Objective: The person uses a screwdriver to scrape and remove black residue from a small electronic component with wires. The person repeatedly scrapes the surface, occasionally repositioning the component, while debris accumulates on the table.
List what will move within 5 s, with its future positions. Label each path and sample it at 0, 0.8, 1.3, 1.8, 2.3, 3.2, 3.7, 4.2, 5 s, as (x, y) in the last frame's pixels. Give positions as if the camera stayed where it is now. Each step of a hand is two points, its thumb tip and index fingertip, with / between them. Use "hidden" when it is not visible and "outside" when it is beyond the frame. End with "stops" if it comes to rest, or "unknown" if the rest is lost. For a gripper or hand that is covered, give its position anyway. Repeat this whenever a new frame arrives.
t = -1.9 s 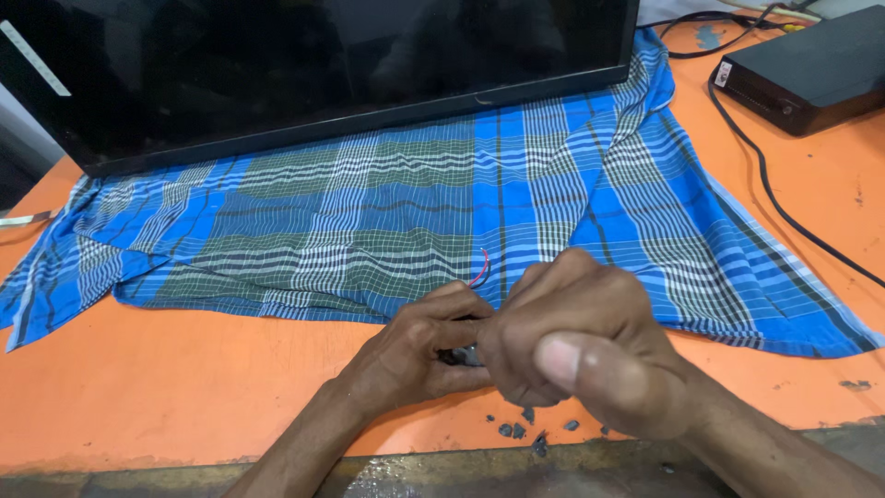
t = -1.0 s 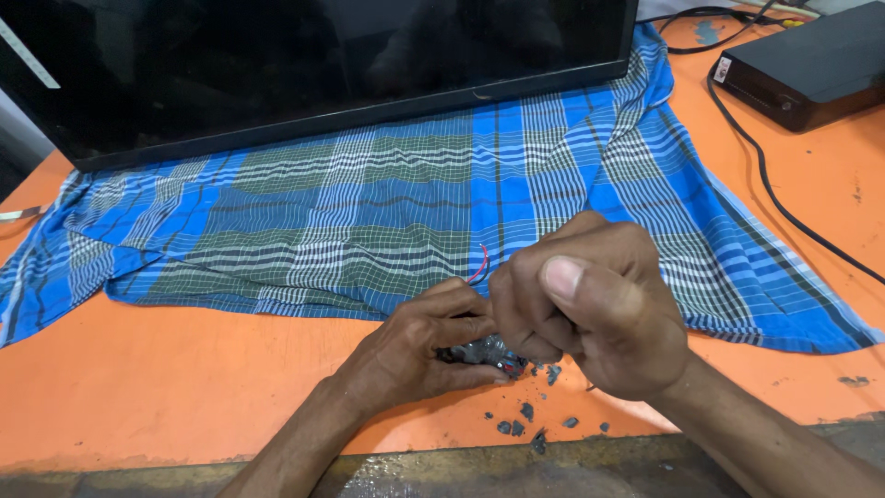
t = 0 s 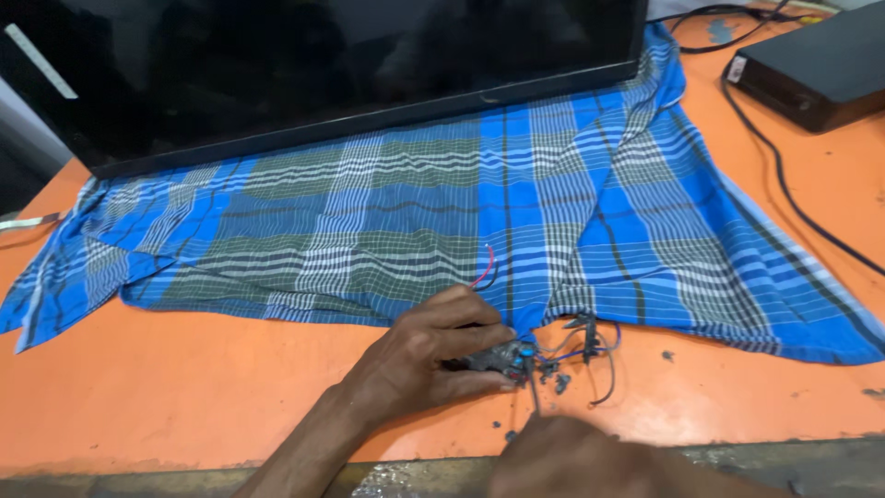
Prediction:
green-handled screwdriver: (536, 404) (691, 297) (594, 284) (516, 274) (453, 266) (503, 270) (652, 167) (621, 213) (690, 439)
small black electronic component with wires: (495, 358) (488, 356) (485, 352) (487, 354) (488, 358) (498, 348) (491, 347) (483, 344) (484, 346)
left hand: (504, 393)/(510, 339) (498, 394)/(513, 341) (500, 394)/(507, 339) (502, 396)/(508, 333) (501, 400)/(509, 341) (497, 386)/(512, 321) (496, 379)/(502, 331) stops
right hand: (727, 390)/(666, 430) (725, 253)/(673, 333) (626, 434)/(602, 448) (469, 241)/(509, 316) (406, 186)/(446, 258) (470, 199)/(494, 273) (698, 51)/(658, 163) (613, 127)/(614, 197) (654, 413)/(646, 407)

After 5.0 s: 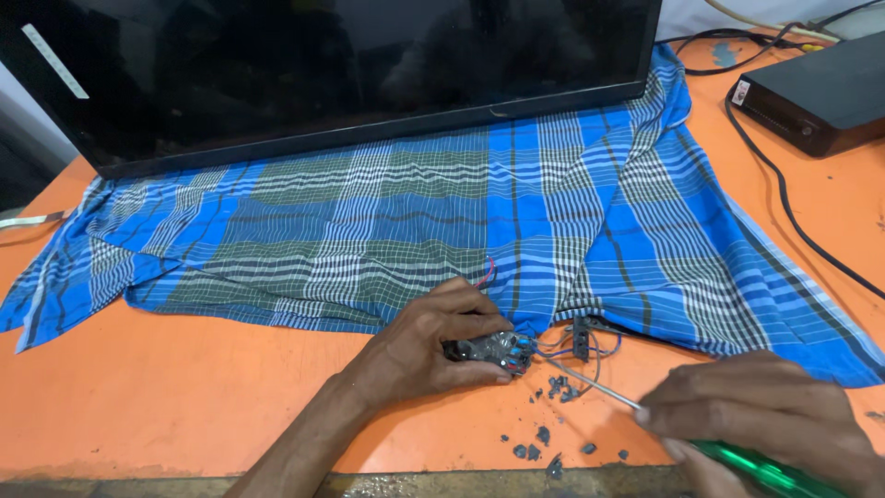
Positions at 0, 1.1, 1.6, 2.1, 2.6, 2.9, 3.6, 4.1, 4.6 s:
green-handled screwdriver: (691, 443) (677, 402) (677, 373) (674, 312) (704, 301) (616, 237) (662, 293) (665, 319) (621, 411)
small black electronic component with wires: (491, 350) (491, 347) (492, 347) (496, 348) (504, 351) (504, 355) (506, 362) (506, 354) (502, 355)
right hand: (656, 418)/(649, 412) (636, 405)/(622, 392) (635, 364)/(611, 364) (630, 295)/(607, 332) (653, 281)/(624, 302) (659, 130)/(572, 191) (702, 223)/(649, 285) (720, 255)/(645, 318) (676, 437)/(623, 410)

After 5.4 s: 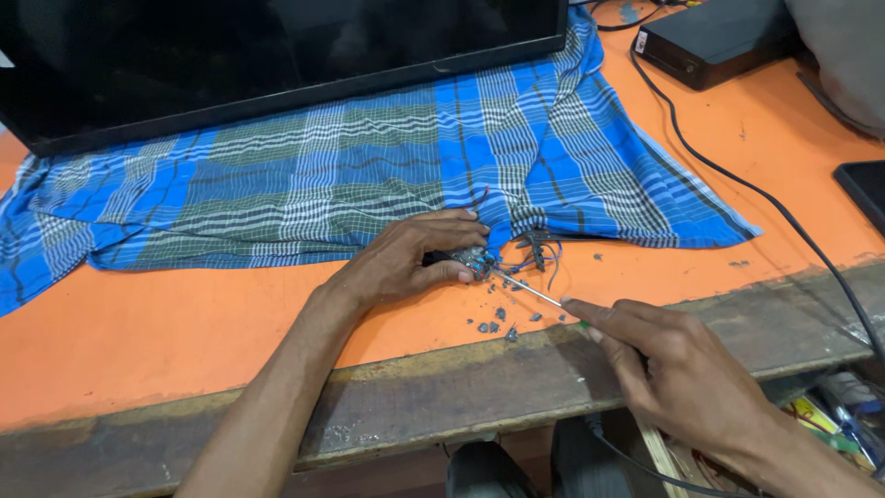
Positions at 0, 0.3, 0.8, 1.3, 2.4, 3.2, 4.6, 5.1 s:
green-handled screwdriver: (560, 304) (558, 307) (555, 304) (576, 268) (594, 291) (575, 291) (587, 306) (580, 302)
right hand: (601, 343)/(568, 297) (597, 343)/(569, 300) (592, 341)/(566, 300) (583, 284)/(564, 267) (606, 302)/(594, 290) (578, 301)/(565, 277) (614, 335)/(596, 307) (612, 336)/(594, 303)

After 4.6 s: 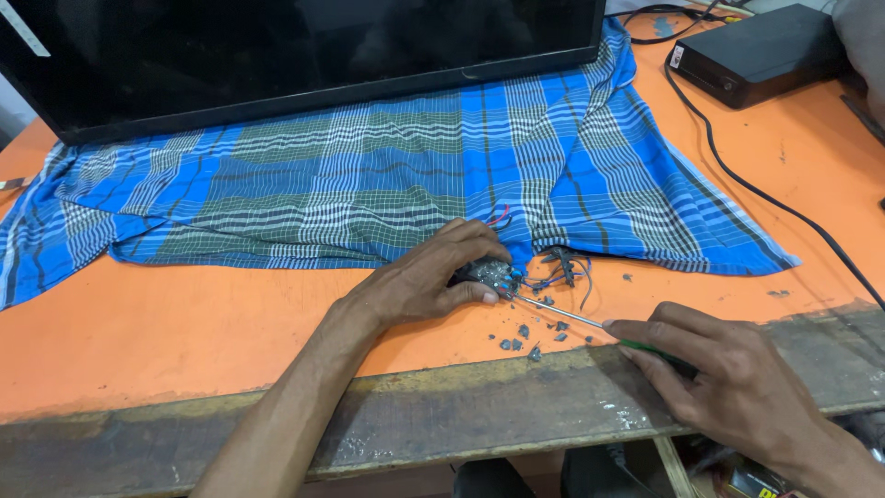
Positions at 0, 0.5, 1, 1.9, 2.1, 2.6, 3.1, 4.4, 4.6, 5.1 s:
green-handled screwdriver: (611, 331) (609, 325) (594, 323) (600, 273) (553, 284) (639, 254) (702, 233) stops
small black electronic component with wires: (487, 274) (490, 273) (491, 277) (494, 276) (495, 278) (507, 274) (514, 264) (493, 257) (490, 264) (490, 277)
left hand: (496, 307)/(505, 259) (502, 297)/(504, 263) (514, 316)/(505, 266) (505, 314)/(506, 262) (506, 323)/(511, 265) (487, 298)/(517, 293) (498, 282)/(513, 273) (504, 286)/(496, 238) (505, 303)/(497, 247) (500, 307)/(500, 258)
right hand: (638, 361)/(621, 332) (637, 363)/(619, 328) (625, 366)/(598, 334) (585, 288)/(551, 277) (557, 305)/(528, 282) (639, 292)/(636, 258) (522, 288)/(512, 255) (530, 272)/(510, 242) (529, 280)/(507, 241) (529, 291)/(501, 244)

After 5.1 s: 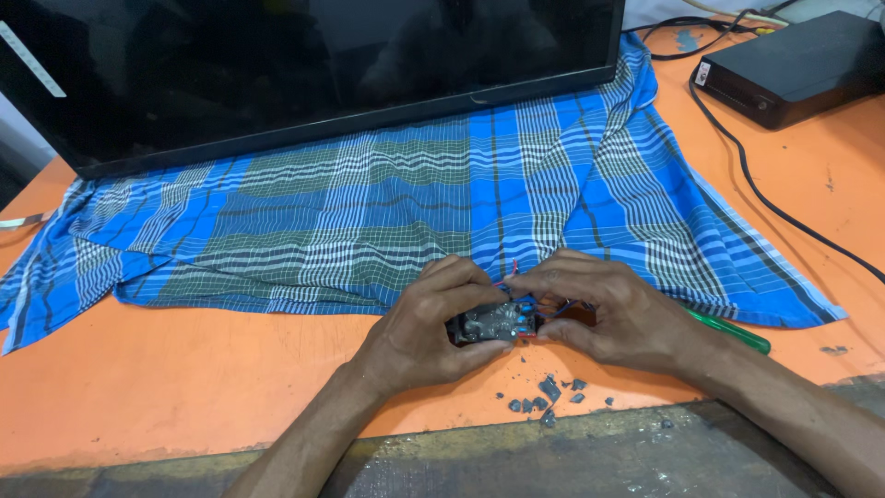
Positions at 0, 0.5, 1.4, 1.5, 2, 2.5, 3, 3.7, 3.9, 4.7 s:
green-handled screwdriver: (712, 322) (712, 322) (712, 322) (712, 322) (712, 322) (712, 322) (712, 322) (660, 320) (664, 320) (541, 390)
small black electronic component with wires: (495, 322) (497, 323) (495, 320) (494, 320) (499, 319) (506, 308) (503, 304) (506, 319) (504, 323) (497, 334)
left hand: (506, 355)/(505, 302) (507, 359)/(507, 305) (506, 368)/(512, 269) (507, 370)/(510, 255) (505, 358)/(500, 306) (493, 313)/(498, 298) (486, 291)/(496, 307) (504, 342)/(498, 300) (505, 347)/(501, 307) (516, 354)/(517, 323)
right hand: (538, 338)/(507, 286) (543, 327)/(513, 290) (545, 314)/(512, 274) (544, 312)/(513, 275) (545, 310)/(514, 270) (543, 308)/(518, 274) (540, 310)/(515, 282) (651, 330)/(651, 279) (683, 325)/(671, 289) (618, 436)/(574, 374)

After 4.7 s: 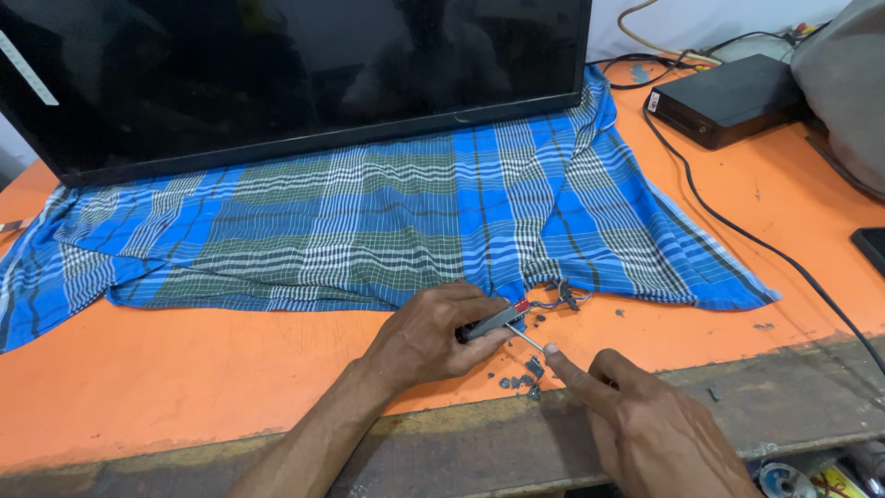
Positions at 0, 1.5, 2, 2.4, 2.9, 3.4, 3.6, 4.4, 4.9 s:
green-handled screwdriver: (542, 351) (545, 342) (547, 343) (549, 349) (558, 359) (544, 339) (560, 358) (654, 327) (601, 215)
small black electronic component with wires: (491, 322) (497, 323) (499, 320) (498, 322) (498, 319) (502, 317) (500, 316) (498, 303) (499, 312)
left hand: (509, 339)/(508, 313) (510, 331)/(506, 310) (515, 328)/(509, 309) (516, 329)/(510, 309) (517, 328)/(509, 306) (516, 329)/(508, 304) (518, 329)/(508, 303) (498, 332)/(497, 247) (503, 340)/(502, 298)
right hand: (596, 411)/(556, 360) (586, 384)/(557, 343) (587, 388)/(552, 336) (583, 382)/(548, 334) (574, 373)/(544, 334) (586, 388)/(548, 328) (575, 373)/(542, 329) (657, 347)/(632, 311) (587, 213)/(600, 151)

